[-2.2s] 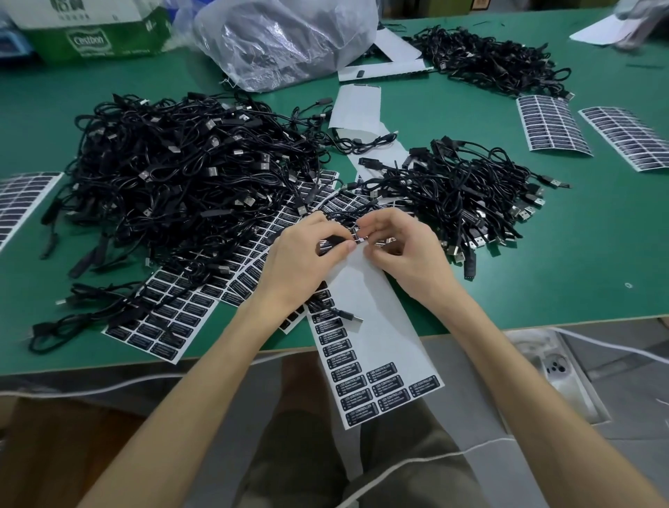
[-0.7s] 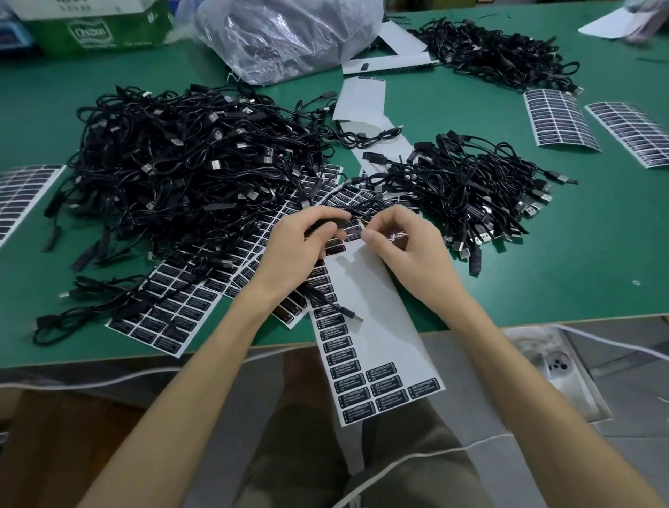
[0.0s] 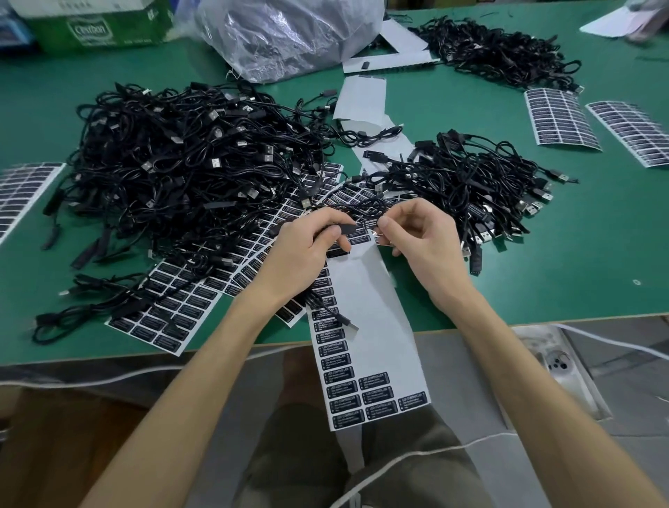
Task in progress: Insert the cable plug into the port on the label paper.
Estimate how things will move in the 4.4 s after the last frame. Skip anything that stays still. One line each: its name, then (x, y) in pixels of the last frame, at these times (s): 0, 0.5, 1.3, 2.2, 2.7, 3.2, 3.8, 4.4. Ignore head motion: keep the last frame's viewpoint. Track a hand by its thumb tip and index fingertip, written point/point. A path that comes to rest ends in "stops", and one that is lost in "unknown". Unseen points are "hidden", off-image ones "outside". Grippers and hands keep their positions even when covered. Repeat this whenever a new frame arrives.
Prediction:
black USB cable with inline controller: (313, 300) (312, 299) (326, 302) stops
left hand: (332, 229)/(351, 224) (327, 224)/(353, 221) (358, 227)/(366, 218) (360, 230)/(374, 217) (361, 229)/(373, 217) (366, 225)/(378, 218) (358, 224)/(367, 222) (359, 221)/(366, 222)

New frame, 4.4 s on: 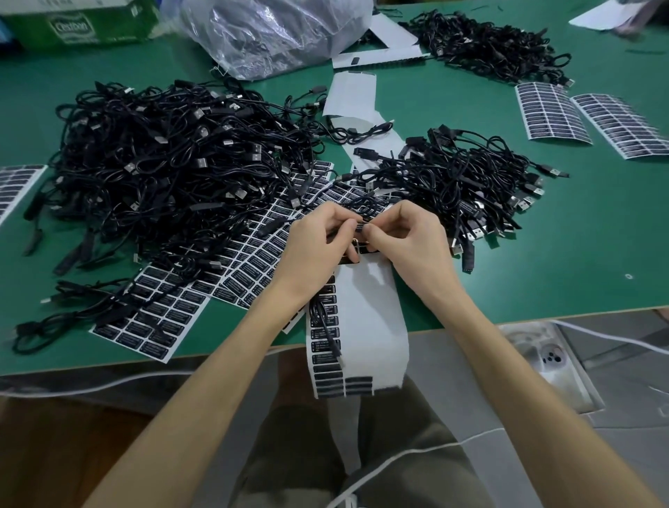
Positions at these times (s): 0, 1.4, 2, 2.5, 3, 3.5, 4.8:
black USB cable with inline controller: (317, 307) (317, 307) (317, 299) (318, 301) (327, 285) (338, 281) hidden
left hand: (350, 222)/(357, 222) (355, 226)/(358, 222) (340, 215)/(343, 214) (351, 221)/(354, 219) (355, 225)/(359, 222) (366, 225)/(366, 230) (365, 239)/(368, 229)
right hand: (367, 228)/(373, 230) (365, 228)/(372, 232) (382, 221)/(378, 215) (364, 222)/(370, 229) (395, 201)/(392, 214) (385, 203)/(380, 224) (406, 215)/(419, 180)

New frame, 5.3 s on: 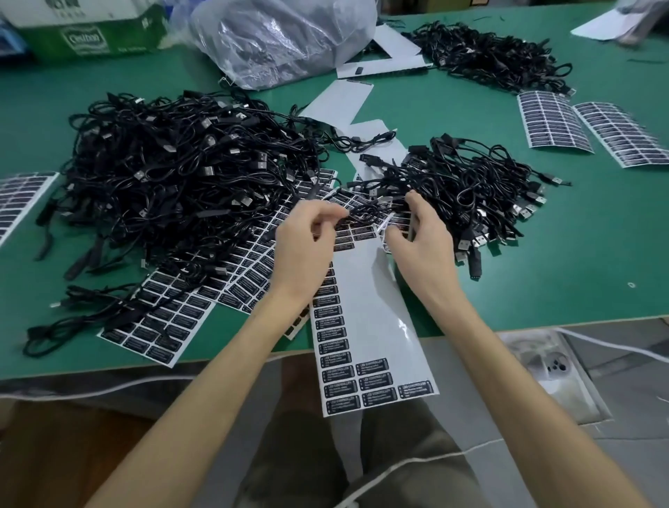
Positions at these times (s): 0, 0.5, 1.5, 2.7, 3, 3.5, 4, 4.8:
partly used sheet of black labels: (365, 316) (365, 316) (356, 307) (352, 299) (353, 299) (351, 300) (351, 298) (371, 281)
black USB cable with inline controller: hidden (317, 186) (346, 208) (332, 208) (324, 211) (320, 218) (320, 223) (318, 232)
left hand: (324, 221)/(345, 212) (312, 187)/(310, 174) (353, 220)/(361, 210) (341, 232)/(339, 214) (350, 243)/(337, 210) (349, 240)/(339, 222) (337, 233)/(340, 227) (340, 239)/(350, 228)
right hand: (393, 228)/(411, 192) (390, 225)/(397, 192) (344, 254)/(340, 236) (340, 252)/(362, 202) (336, 255)/(366, 204) (332, 260)/(356, 215) (330, 259)/(357, 221) (357, 250)/(346, 234)

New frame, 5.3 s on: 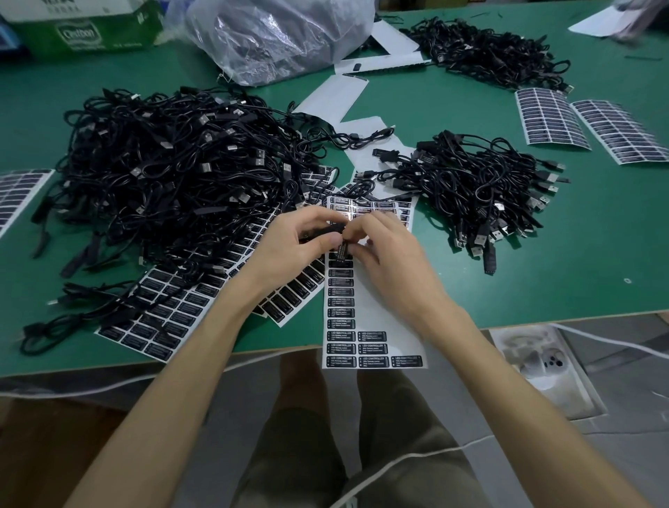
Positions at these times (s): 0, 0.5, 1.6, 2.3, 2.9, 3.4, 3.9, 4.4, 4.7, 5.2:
partly used sheet of black labels: (370, 280) (380, 291) stops
black USB cable with inline controller: (320, 230) (322, 229) (337, 241) (336, 239) (338, 240) (339, 238) (340, 239) (334, 236) (336, 238) (336, 243)
small black sticker: (343, 249) (344, 244) (358, 232) (357, 232) (358, 233) (359, 232) (358, 234) (360, 226) (362, 229) (351, 238)
left hand: (339, 240)/(346, 219) (331, 237)/(340, 226) (344, 246)/(348, 229) (346, 241)/(345, 228) (347, 242)/(346, 228) (347, 241)/(347, 229) (348, 242)/(356, 224) (341, 237)/(346, 228) stops
right hand: (353, 246)/(348, 240) (353, 242)/(354, 243) (372, 234)/(377, 231) (372, 233)/(378, 231) (371, 233)/(378, 232) (371, 234)/(377, 232) (370, 233)/(375, 232) (375, 225)/(381, 219) (378, 223)/(370, 223) (370, 228)/(363, 228)

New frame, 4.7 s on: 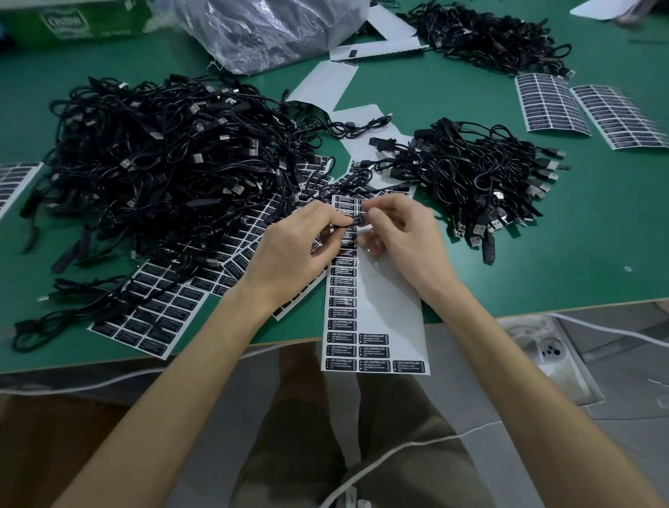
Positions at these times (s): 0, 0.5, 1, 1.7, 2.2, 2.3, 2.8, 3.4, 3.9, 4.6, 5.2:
small black sticker: (358, 219) (346, 228) (345, 227) (344, 221) (340, 224) (340, 225) (341, 227) (343, 227) (347, 223) stops
right hand: (374, 213)/(366, 212) (366, 218)/(358, 218) (363, 218)/(356, 216) (355, 212)/(359, 228) (352, 222)/(358, 230) (352, 224)/(358, 230) (351, 227)/(358, 232) (353, 219)/(357, 228) (358, 221)/(357, 226) stops

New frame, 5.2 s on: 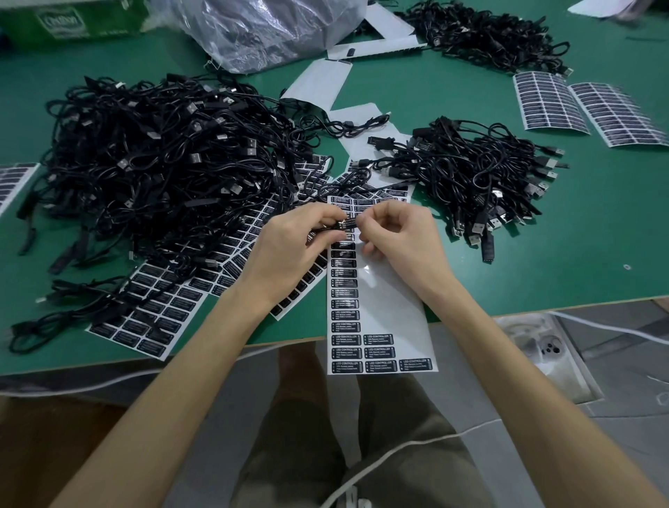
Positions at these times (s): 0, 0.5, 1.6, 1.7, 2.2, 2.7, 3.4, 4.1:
black USB cable with inline controller: (327, 227) (329, 227) (329, 227) (330, 227) (322, 230) (325, 232) (342, 214) (336, 112)
left hand: (341, 236)/(340, 213) (343, 237)/(339, 212) (343, 235)/(342, 212) (342, 234)/(345, 217) (335, 228)/(337, 219) (346, 239)/(342, 219) (338, 217)/(341, 208) (343, 122)/(341, 125)
right hand: (361, 218)/(358, 228) (362, 219)/(358, 228) (359, 217)/(358, 227) (360, 218)/(359, 228) (372, 205)/(372, 207) (355, 218)/(360, 224) (364, 213)/(367, 212) (362, 209)/(360, 216)

